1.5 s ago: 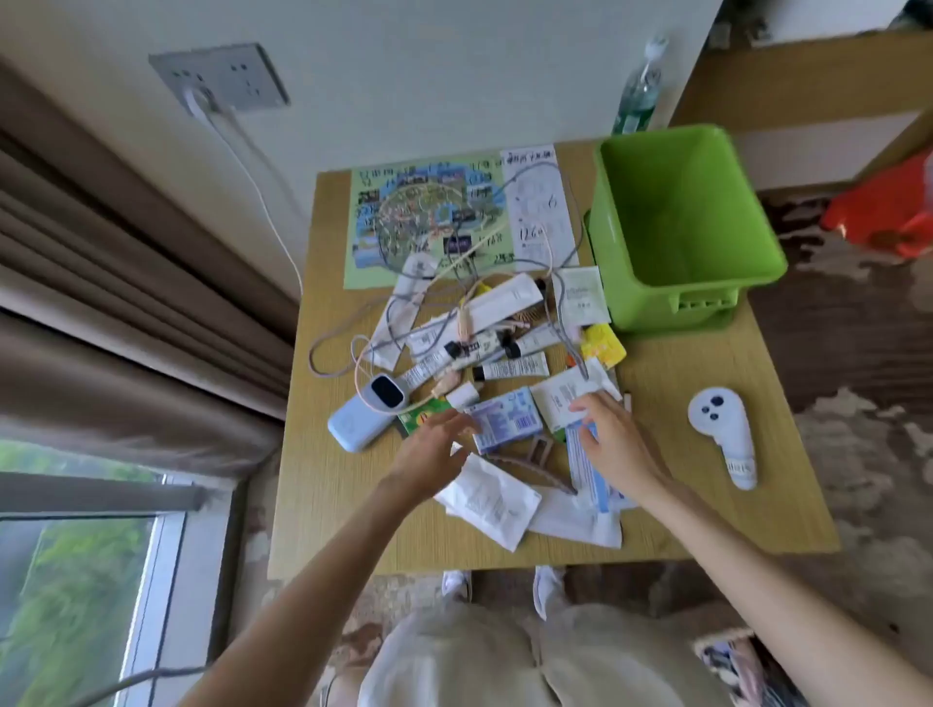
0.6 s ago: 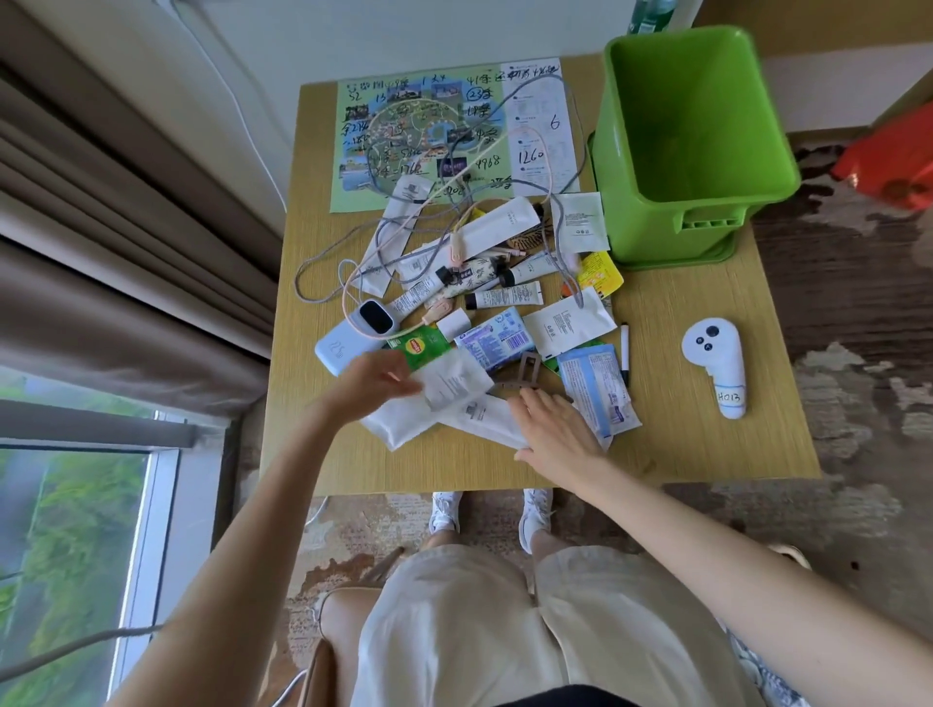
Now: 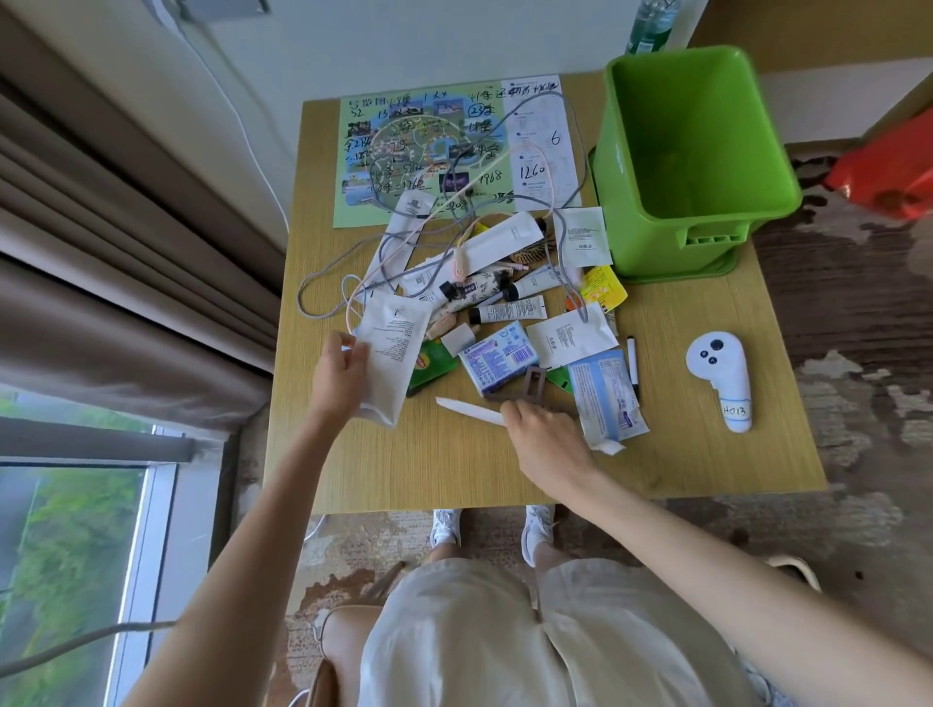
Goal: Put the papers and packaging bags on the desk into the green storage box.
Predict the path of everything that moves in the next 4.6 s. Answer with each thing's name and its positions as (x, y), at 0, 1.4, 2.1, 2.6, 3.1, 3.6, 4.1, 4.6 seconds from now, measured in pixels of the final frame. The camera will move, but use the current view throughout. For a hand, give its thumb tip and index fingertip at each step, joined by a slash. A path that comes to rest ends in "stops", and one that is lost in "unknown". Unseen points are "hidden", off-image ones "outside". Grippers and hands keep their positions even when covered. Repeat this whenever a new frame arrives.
wide white pouch: (389, 354) (435, 362) (568, 357) (574, 354) (573, 250) (633, 84) (601, 96) (690, 132)
long white paper packet: (503, 418) (606, 396) (709, 398) (722, 353) (731, 238) (763, 103) (643, 199) (631, 197)
blue and white packet: (606, 396) (596, 405) (677, 374) (693, 330) (695, 222) (737, 84) (631, 176) hidden
white square sachet: (571, 337) (571, 337) (605, 332) (604, 329) (609, 215) (602, 60) hidden hidden
left hand: (361, 340)/(359, 348) (449, 379)/(412, 362) (579, 330)/(562, 337) (587, 323)/(571, 319) (582, 212)/(570, 239) (612, 41)/(603, 60) (576, 67)/(557, 60) (657, 109)/(650, 103)
right hand: (528, 431)/(513, 420) (600, 397)/(631, 377) (685, 372)/(685, 373) (701, 331)/(702, 340) (713, 202)/(711, 215) (775, 57)/(760, 68) (640, 185)/(647, 188) (755, 137)/(776, 81)

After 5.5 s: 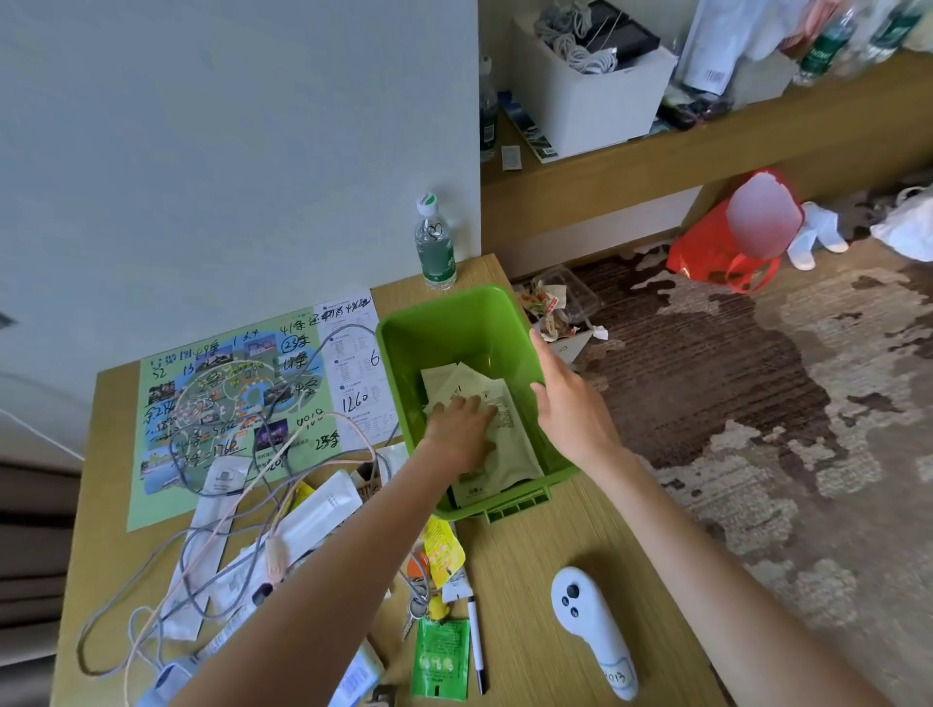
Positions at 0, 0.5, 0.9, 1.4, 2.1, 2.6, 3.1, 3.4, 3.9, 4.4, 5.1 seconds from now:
white tube with black cap: (238, 627) (238, 627) (238, 627) (238, 627) (226, 593) (250, 615) (141, 610) (140, 626) (186, 530) (335, 388) (382, 370)
white tube with black cap: (350, 601) (350, 601) (350, 601) (350, 601) (362, 581) (307, 563) (304, 574) (300, 584) (344, 511) (517, 402) (479, 390)
patterned hand cream tube: (306, 575) (306, 575) (306, 575) (306, 575) (306, 575) (306, 575) (275, 601) (273, 603) (303, 552) (486, 427) (493, 478)
left hand: (491, 441)/(491, 402) (355, 449)/(367, 431) (348, 601)/(348, 587) (357, 618)/(335, 570) (228, 623)/(203, 617) (256, 631)/(229, 620) (159, 611)/(143, 652) (158, 626)/(143, 667) (207, 535)/(193, 572) (355, 395)/(337, 423) (402, 373)/(376, 403)
right hand: (532, 388)/(537, 328) (488, 449)/(486, 413) (439, 581)/(433, 559) (398, 569)/(380, 554) (379, 568)/(346, 548) (304, 579)/(305, 563) (315, 579)/(295, 557) (309, 582)/(291, 554) (340, 564)/(331, 515) (521, 439)/(522, 409) (491, 411)/(482, 382)

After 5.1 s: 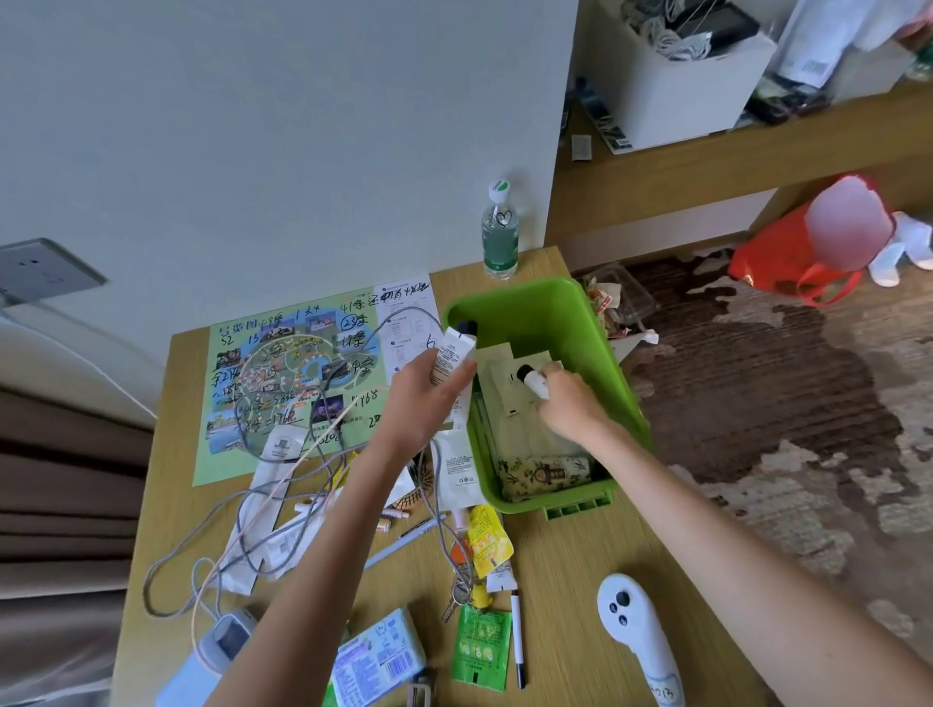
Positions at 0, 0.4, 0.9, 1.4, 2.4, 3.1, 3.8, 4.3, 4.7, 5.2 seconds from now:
white tube with black cap: (453, 354) (508, 335) (511, 391) (507, 419) stops
white tube with black cap: (538, 383) (542, 411) stops
long white amenity packet: (299, 536) (299, 536) (299, 536) (299, 536) (357, 485) (236, 505) (240, 451) (231, 447) (216, 435) (150, 387)
long white amenity packet: (259, 507) (259, 507) (259, 507) (259, 507) (259, 507) (259, 507) (261, 506) (257, 499) (240, 476) (203, 417)
white square sachet: (456, 469) (456, 469) (456, 469) (456, 469) (454, 445) (403, 467) (391, 483) (390, 484) (384, 488) (391, 479)
left hand: (472, 359)/(443, 387) (526, 336)/(501, 365) (521, 411)/(486, 379) (506, 356)/(502, 339) (366, 495)/(363, 458) (259, 435)/(261, 451) (280, 463)/(246, 477) (274, 468)/(248, 481) (257, 433)/(220, 461) (195, 377)/(179, 401)
right hand: (550, 406)/(542, 375) (578, 362)/(569, 330) (606, 388)/(601, 334) (605, 390)/(604, 340) (446, 480)/(454, 440) (434, 459)/(440, 402) (373, 485)/(380, 464) (377, 474)/(377, 456) (379, 477)/(374, 462) (368, 484)/(368, 454)

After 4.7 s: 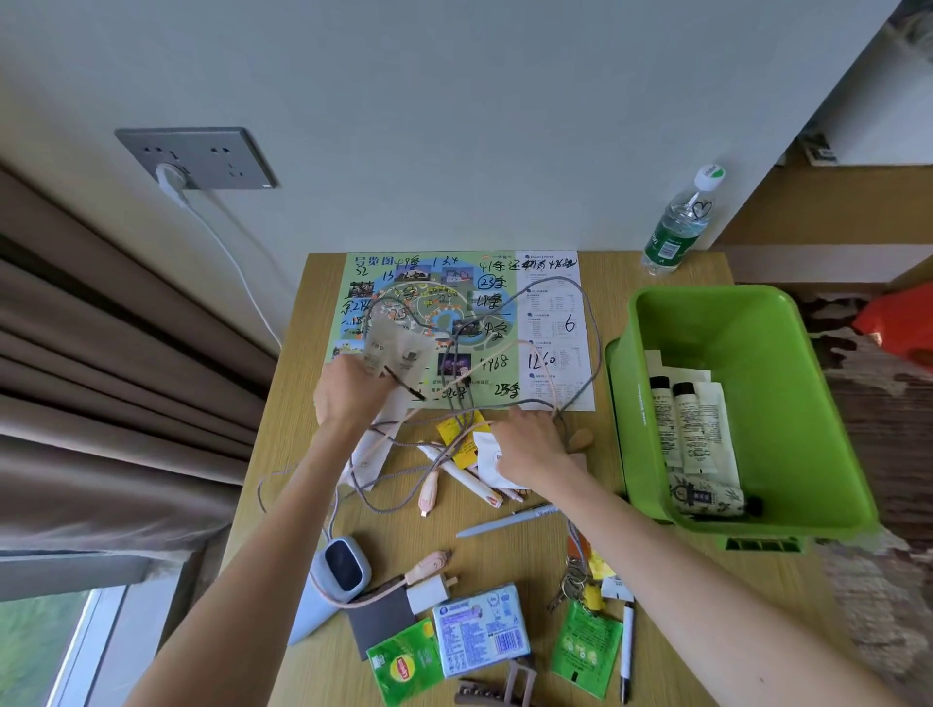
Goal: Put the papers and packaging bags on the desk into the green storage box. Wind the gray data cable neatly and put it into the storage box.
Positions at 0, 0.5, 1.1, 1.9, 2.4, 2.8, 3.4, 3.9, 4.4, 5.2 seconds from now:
long white amenity packet: (376, 364) (350, 302) (344, 498) (572, 374) (660, 349) (704, 386) (705, 423) (686, 425) stops
long white amenity packet: (383, 411) (383, 345) (413, 460) (615, 419) (718, 385) (753, 415) (729, 431) (726, 424) stops
white square sachet: (500, 459) (509, 453) (541, 454) (763, 415) (742, 407) stops
gray data cable: (466, 405) (466, 405) (466, 405) (466, 405) (466, 405) (466, 405) (466, 405) (466, 405) (466, 405) (526, 389)
pink cable: (437, 396) (437, 396) (437, 396) (437, 396) (437, 396) (437, 396) (437, 396) (437, 396) (437, 396) (430, 421)
left hand: (402, 372)/(370, 392) (382, 302)/(358, 322) (396, 422)/(383, 431) (603, 335)/(608, 352) (693, 300)/(685, 306) (709, 351)/(716, 358) (719, 436)/(719, 379) (707, 344)/(708, 326) (451, 433)/(445, 412) (435, 442)/(443, 437)
right hand: (508, 448)/(501, 431) (496, 452)/(497, 421) (509, 453)/(529, 431) (778, 396)/(814, 399) (819, 384)/(826, 359) (823, 414)/(835, 377) (827, 412)/(838, 377) (800, 405)/(824, 360) (537, 430)/(523, 398) (564, 392)/(540, 374)

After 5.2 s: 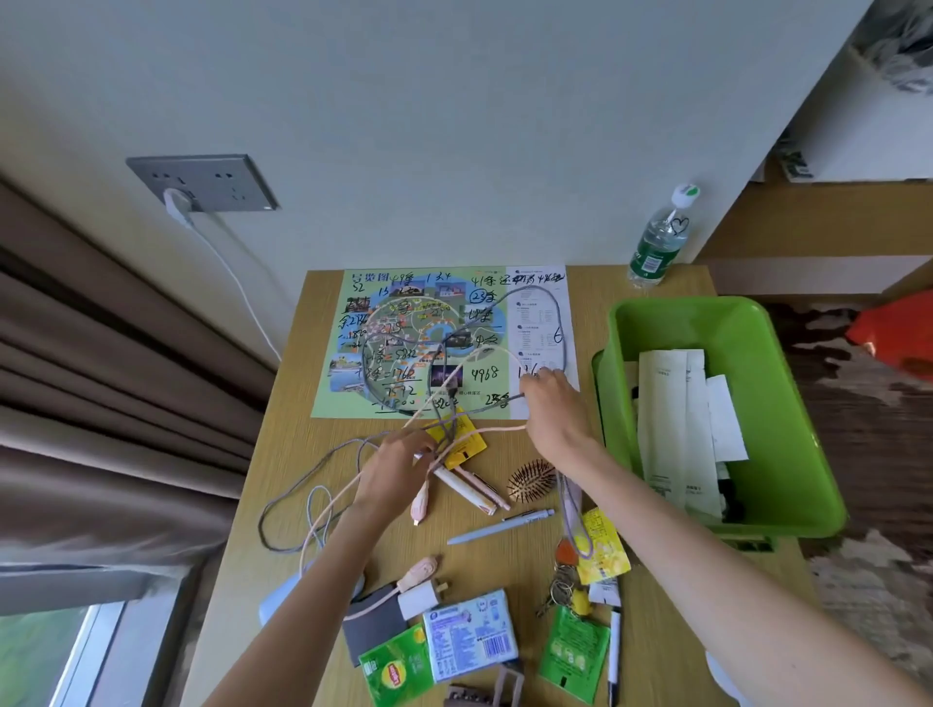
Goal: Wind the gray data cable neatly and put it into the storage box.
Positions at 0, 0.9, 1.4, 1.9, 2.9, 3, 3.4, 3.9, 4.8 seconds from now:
gray data cable: (513, 398) (546, 362) (570, 349) (553, 264) outside outside (686, 54) (682, 158) outside
pink cable: (423, 430) (476, 365) (473, 336) (443, 512) outside stops
left hand: (427, 450)/(435, 445) (475, 404)/(480, 416) (445, 340)/(465, 325) (451, 456)/(462, 448) (447, 318)/(444, 313) (424, 298)/(455, 313) (361, 119)/(412, 201) (582, 90)/(532, 198) (412, 283)/(438, 316)
right hand: (550, 401)/(527, 384) (592, 363)/(568, 346) (596, 340)/(591, 340) (579, 263)/(586, 250) outside outside (795, 51)/(808, 31) (612, 279)/(639, 165) (855, 32)/(798, 113)

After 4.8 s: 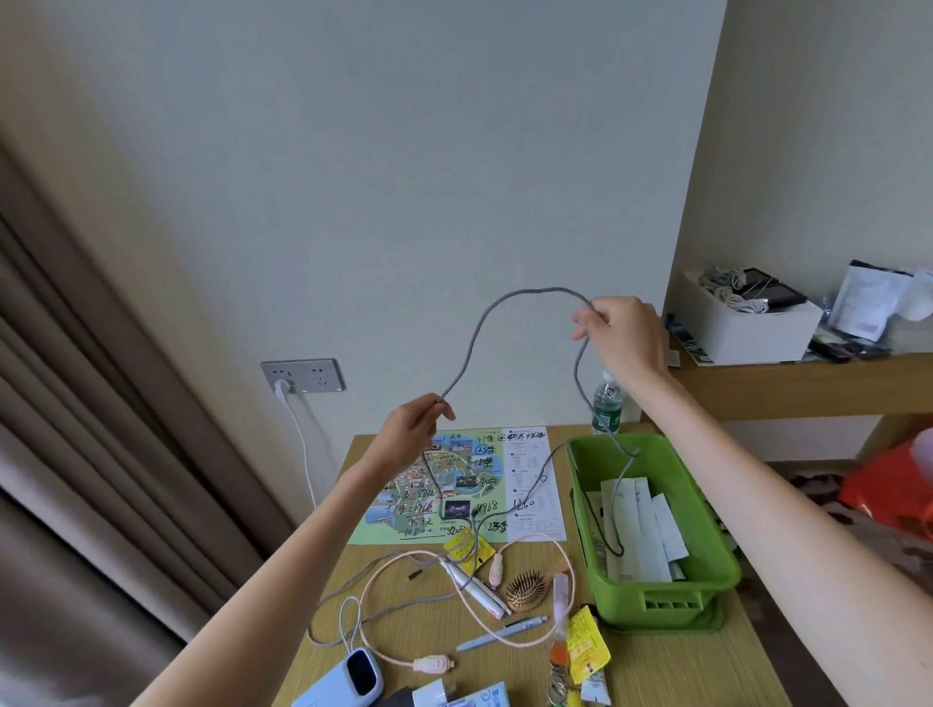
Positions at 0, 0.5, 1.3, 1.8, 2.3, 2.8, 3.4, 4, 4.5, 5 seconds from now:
gray data cable: (532, 290) (491, 292) (491, 284) (478, 310) (454, 325) (458, 380) (486, 349) (488, 343) (460, 311) (451, 319)
left hand: (437, 406)/(450, 423) (440, 352)/(454, 371) (411, 354)/(418, 371) (450, 318)/(440, 358) (368, 273)/(399, 293) (356, 290)/(401, 299) (502, 363)/(495, 359) (492, 333)/(480, 371) (455, 308)/(481, 325) (465, 310)/(470, 334)
right hand: (586, 309)/(581, 332) (524, 335)/(525, 235) (560, 279)/(557, 290) (494, 311)/(497, 341) (490, 354)/(501, 389) (522, 363)/(526, 367) (484, 320)/(501, 322) (497, 307)/(500, 323) (494, 334)/(501, 366) (469, 350)/(483, 387)

